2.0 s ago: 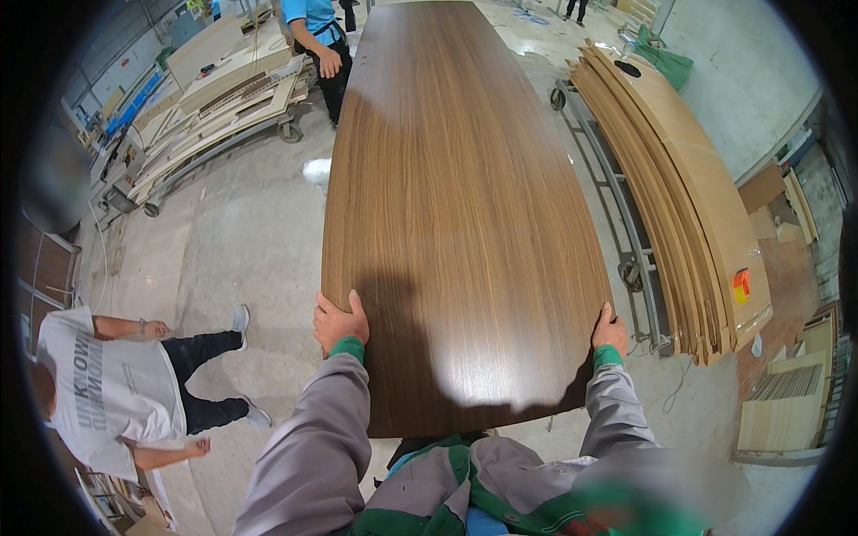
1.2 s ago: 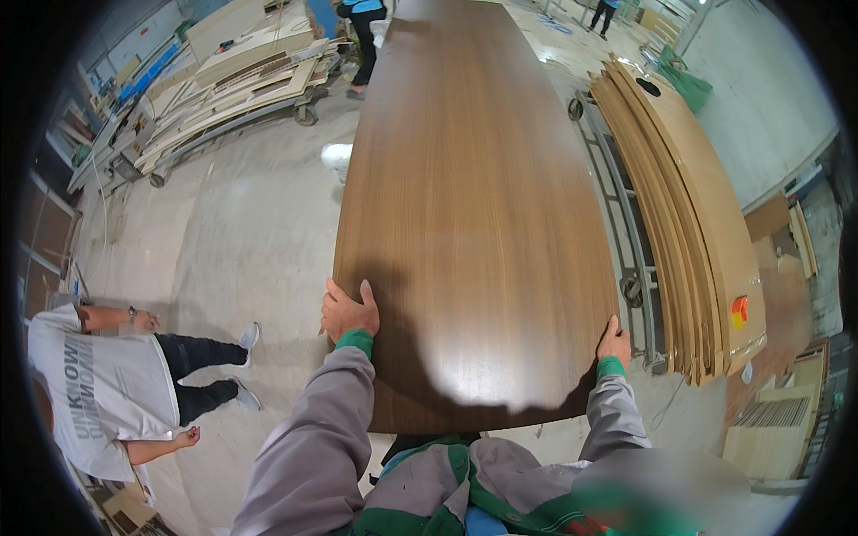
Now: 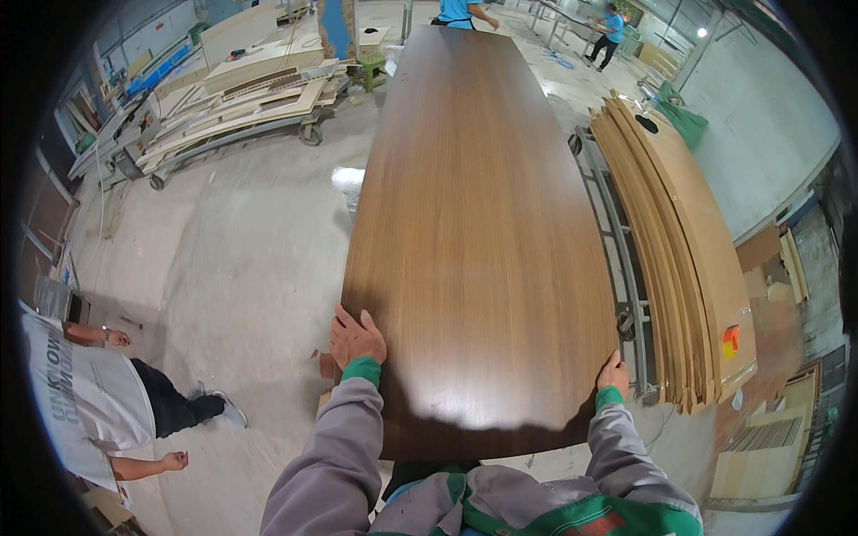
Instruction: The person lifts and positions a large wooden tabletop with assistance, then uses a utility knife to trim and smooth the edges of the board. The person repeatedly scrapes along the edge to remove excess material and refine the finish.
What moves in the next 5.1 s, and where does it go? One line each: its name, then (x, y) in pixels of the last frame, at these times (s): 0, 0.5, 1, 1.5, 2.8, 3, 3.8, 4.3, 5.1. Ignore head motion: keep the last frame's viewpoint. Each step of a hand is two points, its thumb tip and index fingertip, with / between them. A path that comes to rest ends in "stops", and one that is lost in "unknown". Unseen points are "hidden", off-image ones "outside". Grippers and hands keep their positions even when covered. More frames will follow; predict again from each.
large brown wooden board: (476, 221) (484, 214) (485, 212) (483, 200) (334, 240) (334, 240) (334, 240) (484, 89) (518, 105)
left hand: (364, 315)/(335, 307) (366, 313)/(333, 306) (358, 316)/(331, 307) (328, 410)/(328, 420) (562, 266)/(531, 255) (579, 200)/(554, 179) (546, 135)/(526, 131) (556, 157)/(557, 167) (575, 168)/(563, 173)
right hand: (618, 351)/(621, 365) (613, 349)/(617, 365) (613, 351)/(616, 367) (609, 377)/(607, 395) (646, 319)/(642, 331) (658, 304)/(658, 314) (566, 118)/(564, 130) (514, 68)/(507, 78) (547, 81)/(541, 88)

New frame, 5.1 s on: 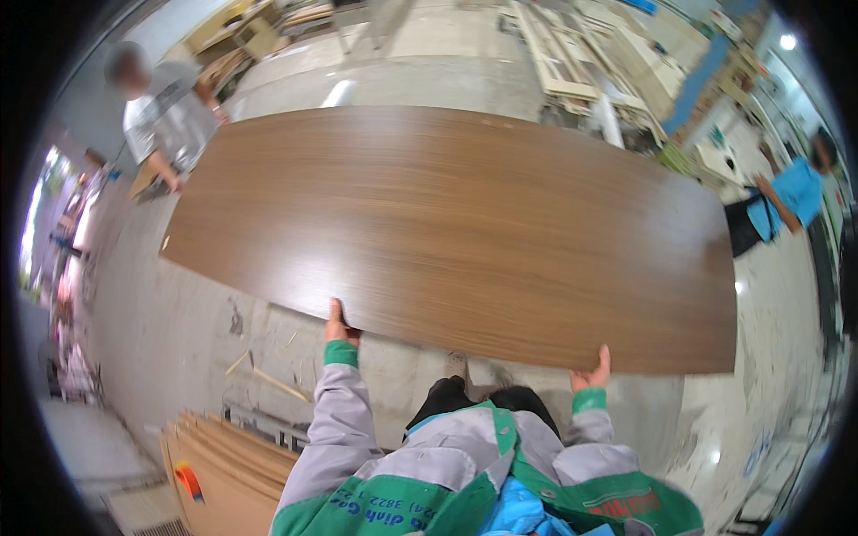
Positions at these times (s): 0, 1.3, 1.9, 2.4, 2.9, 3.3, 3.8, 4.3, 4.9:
large brown wooden board: (456, 230) (552, 34) (460, 67) (434, 11) (425, 33) (450, 53) (429, 92) (456, 120) (524, 121)
left hand: (331, 298)/(345, 293) (154, 8)/(252, 22) (376, 168)/(406, 167) (388, 194)/(400, 184) (373, 219)/(390, 216) (373, 217)/(387, 217) (383, 203)/(398, 225) (376, 193)/(389, 217) (370, 177)/(387, 181)
right hand: (607, 345)/(597, 339) (718, 69)/(727, 37) unknown

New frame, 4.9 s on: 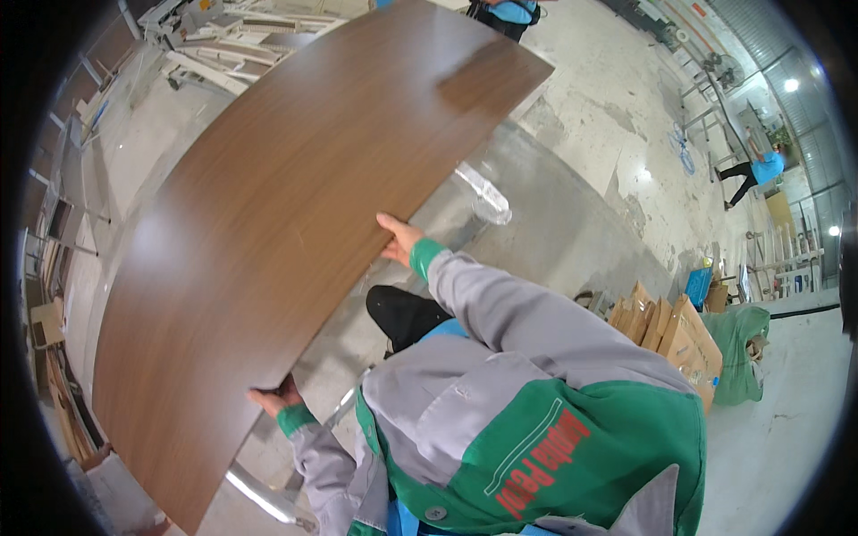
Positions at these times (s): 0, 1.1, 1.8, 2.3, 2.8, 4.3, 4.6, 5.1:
large brown wooden board: (275, 214) (355, 184) stops
black cloth: hidden hidden hidden (668, 392) (668, 392) (656, 397) (578, 456) (306, 319)
clear plastic bottle with blue cap: hidden hidden hidden hidden (700, 380) (696, 375) (680, 414) (493, 533)
gray utility knife blade: hidden hidden hidden hidden (689, 365) hidden hidden (380, 309)
left hand: (242, 393)/(250, 371) (331, 415)/(334, 399) (482, 452)/(483, 453) (478, 485)/(482, 480) (594, 407)/(593, 398) (685, 372)/(693, 369) (667, 415)/(672, 415) (486, 520)/outside
right hand: (378, 215)/(377, 217) (549, 307)/(552, 303) (509, 320)/(500, 310) (414, 346)/(404, 341) (340, 418)/(338, 418) (641, 390)/(635, 388) (569, 450)/(561, 443) (357, 316)/(370, 313)

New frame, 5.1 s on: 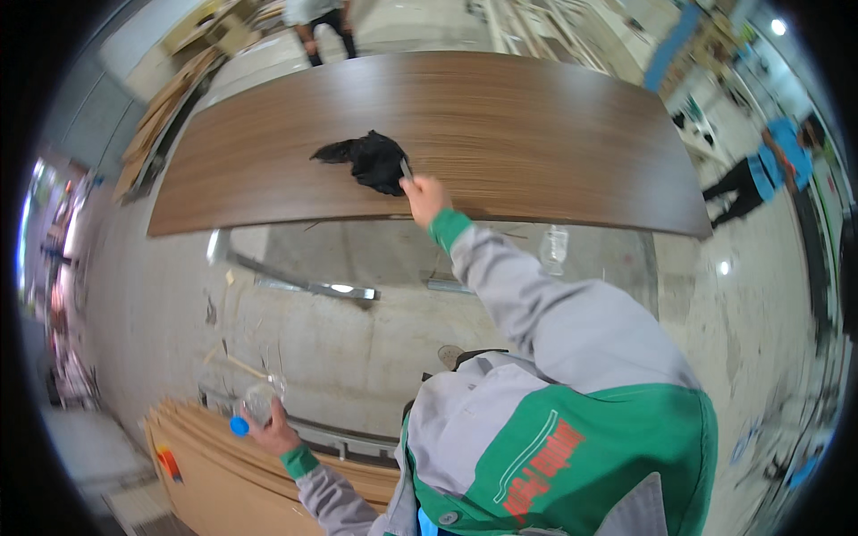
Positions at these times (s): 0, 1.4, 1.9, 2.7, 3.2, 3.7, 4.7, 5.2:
clear plastic bottle with blue cap: (259, 403) (477, 130) stops
gray utility knife blade: (406, 172) (713, 300) (726, 260) (673, 94) (695, 122) (692, 134) (716, 206) (729, 245)
left hand: (272, 401)/(245, 399) (620, 216)/(599, 179) (679, 165)/(666, 139) (674, 163)/(661, 136) (673, 154)/(662, 136) (667, 146)/(656, 132) unknown
right hand: (397, 183)/(407, 198) (690, 309)/(685, 309) (718, 270)/(713, 267) (656, 103)/(652, 96) (673, 134)/(668, 127) (674, 155)/(669, 145) (696, 221)/(690, 215) (708, 255)/(706, 251)

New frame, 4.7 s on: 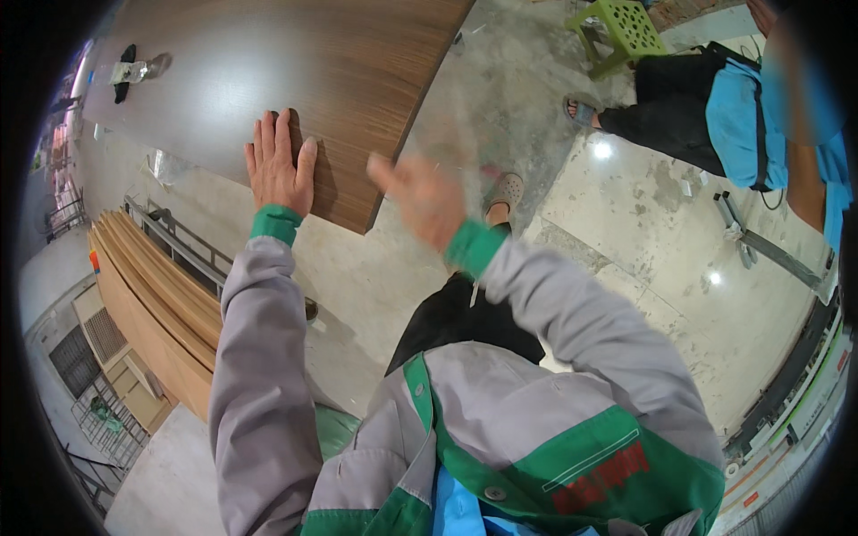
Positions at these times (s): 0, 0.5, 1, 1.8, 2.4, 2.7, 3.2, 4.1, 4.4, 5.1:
gray utility knife blade: (377, 172) (355, 281) (383, 243) outside (409, 118) (401, 144) (423, 221) (426, 192) (433, 127) (473, 196)
right hand: (395, 174)/(379, 156) (381, 258)/(355, 247) (420, 201)/(398, 185) outside (424, 133)/(416, 115) (389, 172)/(389, 158) (403, 238)/(406, 238) (387, 193)/(402, 211) (393, 126)/(404, 145) (471, 192)/(468, 188)

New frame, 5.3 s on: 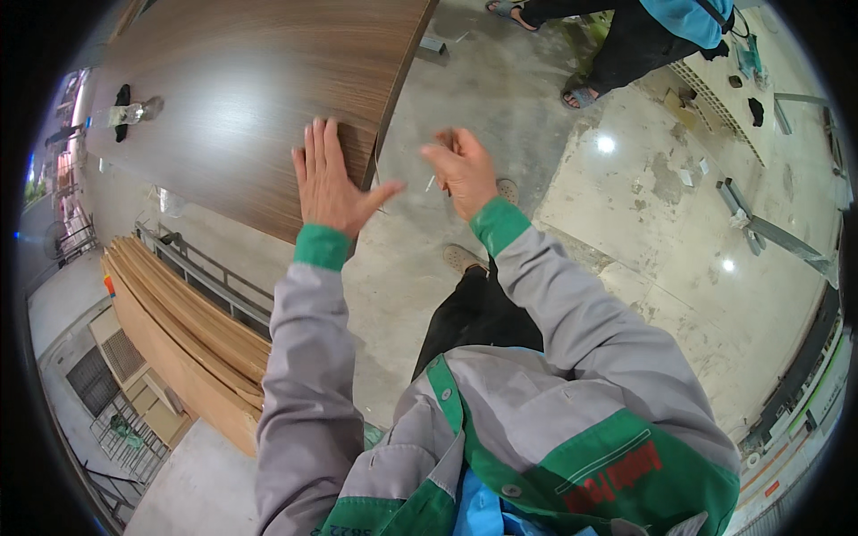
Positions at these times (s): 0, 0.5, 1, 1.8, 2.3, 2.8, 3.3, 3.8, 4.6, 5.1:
gray utility knife blade: (446, 145) (458, 138) (490, 88) (534, 23) (438, 11) outside outside outside outside (473, 91)
thin edge banding strip: hidden (460, 178) (530, 31) hidden hidden hidden hidden hidden hidden hidden
curled edge banding strip: hidden hidden hidden hidden outside outside (468, 16) outside hidden hidden
left hand: (401, 180)/(335, 116) (367, 192)/(326, 147) (366, 192)/(326, 147) (413, 40)/(361, 7) (412, 18)/outside unknown
right hand: (425, 156)/(431, 146) (450, 150)/(454, 152) (624, 115)/(633, 119) (532, 35)/(534, 27) outside outside (465, 1)/outside outside outside (485, 109)/(473, 87)

